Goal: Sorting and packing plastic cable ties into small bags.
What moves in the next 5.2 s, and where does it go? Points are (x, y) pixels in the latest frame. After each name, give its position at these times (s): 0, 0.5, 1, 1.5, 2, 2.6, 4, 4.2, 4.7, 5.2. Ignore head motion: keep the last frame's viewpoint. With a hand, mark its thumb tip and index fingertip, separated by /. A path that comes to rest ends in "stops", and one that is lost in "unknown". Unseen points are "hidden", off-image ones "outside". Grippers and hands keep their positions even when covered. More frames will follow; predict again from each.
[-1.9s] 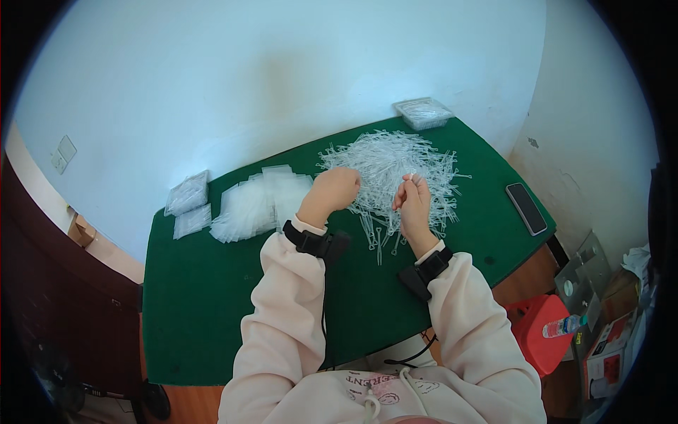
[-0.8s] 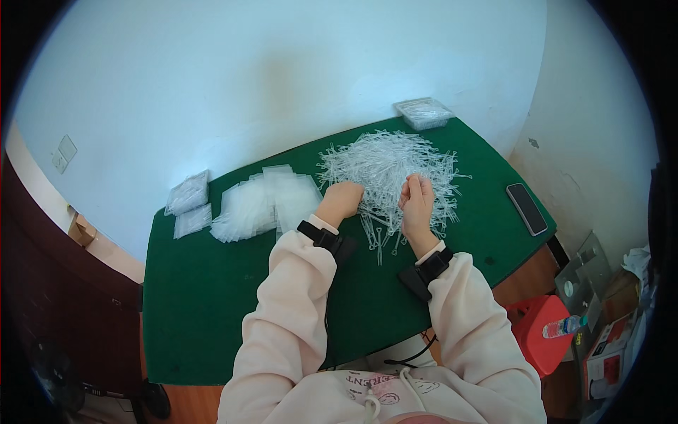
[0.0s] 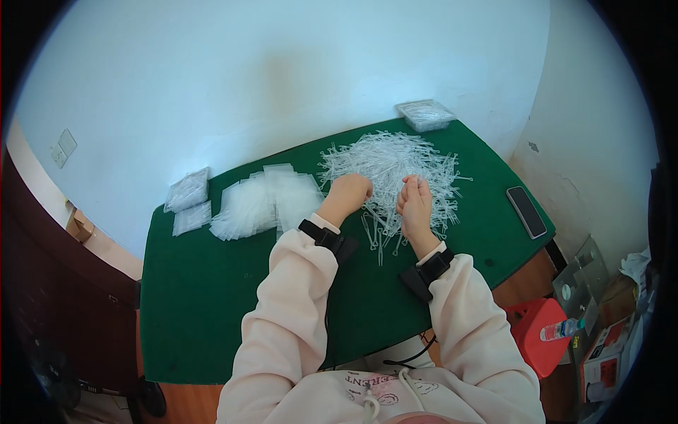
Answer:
small bunch of clear cable ties: (409, 184) (398, 189) (362, 208) (389, 194) (393, 190) (403, 186) (385, 188) (385, 187) (400, 186) (415, 187)
left hand: (363, 197)/(365, 194) (359, 158)/(362, 156) (361, 153)/(362, 152) (371, 162)/(376, 158) (377, 197)/(379, 197) (360, 209)/(363, 200) (385, 182)/(383, 178) (383, 183)/(382, 178) (397, 177)/(396, 172) (384, 211)/(376, 199)
right hand: (412, 177)/(405, 181) (399, 182)/(392, 191) (360, 212)/(360, 215) (382, 192)/(380, 196) (397, 182)/(389, 184) (408, 178)/(398, 185) (389, 187)/(379, 191) (388, 187)/(379, 190) (402, 183)/(392, 185) (423, 177)/(416, 179)

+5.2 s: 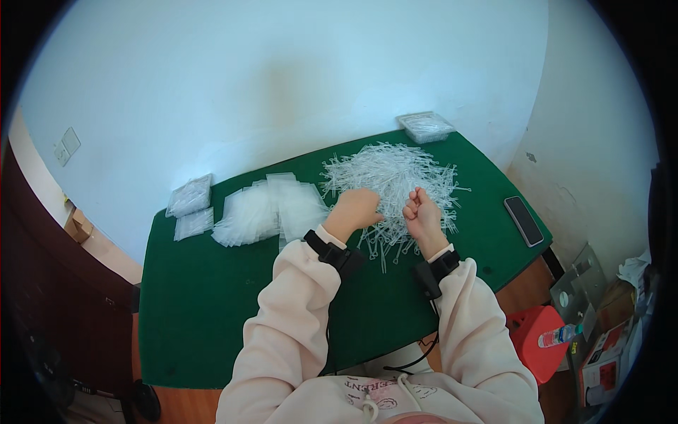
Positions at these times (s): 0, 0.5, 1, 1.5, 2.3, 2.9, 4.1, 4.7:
small bunch of clear cable ties: (414, 197) (410, 198) (406, 197) (409, 194) (346, 233) (349, 249) stops
small clear zip bag: hidden hidden hidden hidden (301, 213) (301, 213) (322, 217) (320, 221)
left hand: (384, 220)/(376, 209) (369, 226)/(366, 217) (369, 206)/(370, 205) (401, 192)/(405, 190) (273, 237)/(268, 236) (241, 232)/(235, 222) (330, 222)/(323, 220) (326, 232)/(322, 230)
right hand: (422, 188)/(416, 190) (417, 190)/(411, 190) (410, 187)/(402, 192) (413, 185)/(402, 190) (349, 230)/(350, 241) (335, 253)/(352, 261) stops

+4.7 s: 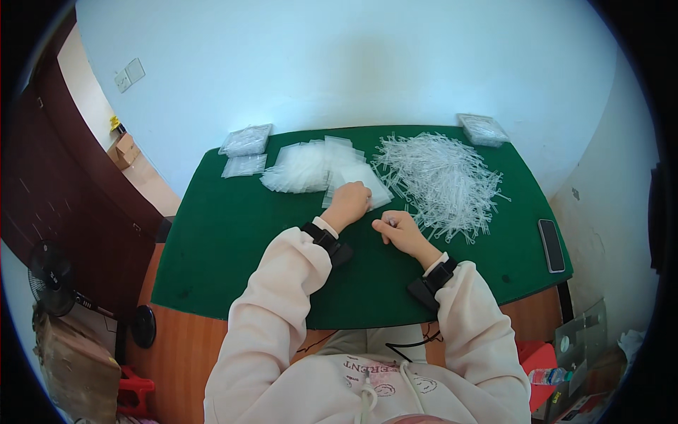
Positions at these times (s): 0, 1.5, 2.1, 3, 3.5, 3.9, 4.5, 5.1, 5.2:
small clear zip bag: (368, 189) (399, 207) (400, 209) (408, 207) (408, 208) (408, 209) (412, 211) stops
left hand: (370, 201)/(367, 198) (403, 220)/(415, 179) (404, 221)/(414, 177) (403, 220)/(423, 188) (401, 223)/(418, 185) (403, 221)/(416, 187) (405, 225)/(416, 195) (404, 221)/(418, 200) (403, 218)/(411, 202)
right hand: (374, 223)/(389, 234) (406, 199)/(403, 202) (412, 198)/(409, 203) (402, 207)/(399, 205) (406, 206)/(403, 203) (400, 210)/(398, 200) (406, 209)/(408, 202) (402, 210)/(408, 207) (405, 209)/(415, 210)

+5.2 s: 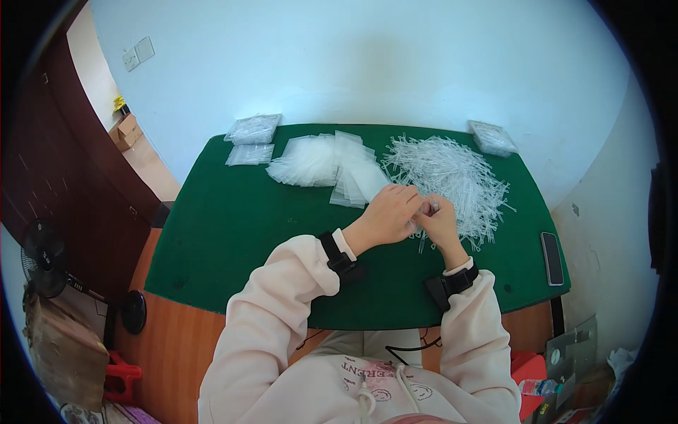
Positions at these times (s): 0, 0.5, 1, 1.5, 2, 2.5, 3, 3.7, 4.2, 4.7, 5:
small bunch of clear cable ties: hidden (449, 200) (417, 214) (406, 212) (403, 206) (406, 209) (406, 211) (399, 225) (400, 230) (396, 218) (401, 216)
small clear zip bag: (418, 217) (404, 229) (409, 237) (403, 208) (403, 202) (408, 202) (408, 206) (406, 223) (403, 227) (400, 214) (406, 220)
left hand: (412, 220)/(422, 205) (415, 226)/(418, 206) (421, 235)/(426, 209) (411, 189)/(414, 169) (407, 191)/(406, 184) (411, 208)/(412, 206) (408, 212)/(412, 209) (408, 197)/(408, 198) (407, 206)/(405, 208) (399, 197)/(395, 195) (409, 204)/(404, 205)
right hand: (413, 211)/(423, 213) (461, 185)/(456, 203) (438, 194)/(423, 202) (419, 201)/(408, 198) (415, 206)/(414, 208) (409, 216)/(406, 211) (410, 215)/(404, 208) (428, 196)/(427, 202) (416, 204)/(416, 209) (421, 204)/(422, 202) (420, 207)/(421, 205)

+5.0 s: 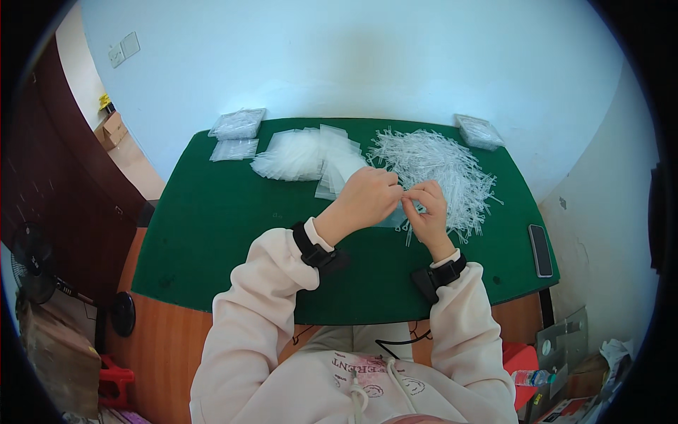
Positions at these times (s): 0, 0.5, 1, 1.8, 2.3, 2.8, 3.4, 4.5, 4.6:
small bunch of clear cable ties: (387, 209) (396, 205) (399, 218) (405, 238) (379, 229) (387, 217) (392, 220) (399, 224) (397, 229)
small clear zip bag: (392, 213) (398, 201) (389, 214) (405, 233) (381, 224) (390, 212) (394, 215) (398, 219) (396, 226)
left hand: (395, 197)/(391, 198) (390, 190)/(385, 191) (393, 198)/(388, 198) (407, 198)/(411, 194) (390, 206)/(386, 208) (383, 191)/(380, 194) (393, 196)/(389, 194) (391, 185)/(383, 186) (393, 190)/(384, 191)
right hand: (406, 200)/(407, 198) (414, 193)/(417, 193) (404, 199)/(406, 199) (410, 193)/(405, 197) (403, 198)/(398, 201) (411, 192)/(410, 195) (408, 198)/(410, 196) (424, 186)/(419, 194) (409, 191)/(406, 199)

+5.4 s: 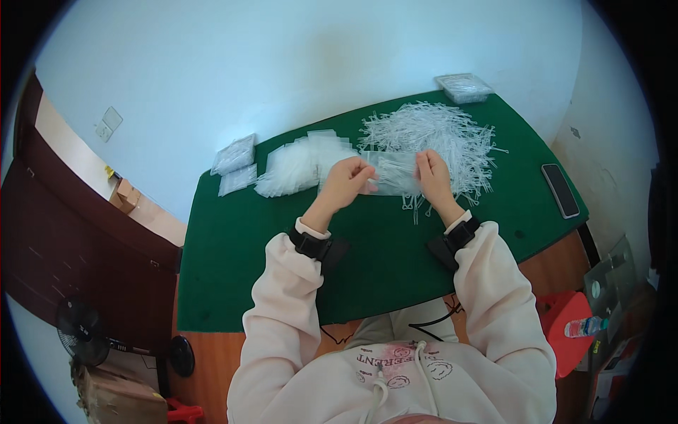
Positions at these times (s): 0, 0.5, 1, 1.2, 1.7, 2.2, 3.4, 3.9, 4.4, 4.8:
small bunch of clear cable ties: (392, 175) (283, 215) (238, 179) stops
small clear zip bag: (389, 174) (281, 214) (238, 179) stops
left hand: (371, 170)/(372, 174) (260, 205)/(261, 207) (220, 172)/(219, 177) (220, 178)/(207, 181) (320, 228)/(312, 196) (327, 219)/(321, 204) (304, 206)/(302, 205) (206, 197)/(211, 196) (297, 167)/(294, 167) (311, 147)/(308, 148)
right hand: (417, 156)/(415, 168) (399, 171)/(400, 181) (400, 176)/(401, 187) (401, 177)/(402, 186) (416, 175)/(433, 146) (415, 173)/(430, 148) (534, 144)/(540, 138) (521, 82)/(517, 81) (271, 228)/(259, 231) (266, 241)/(273, 232)

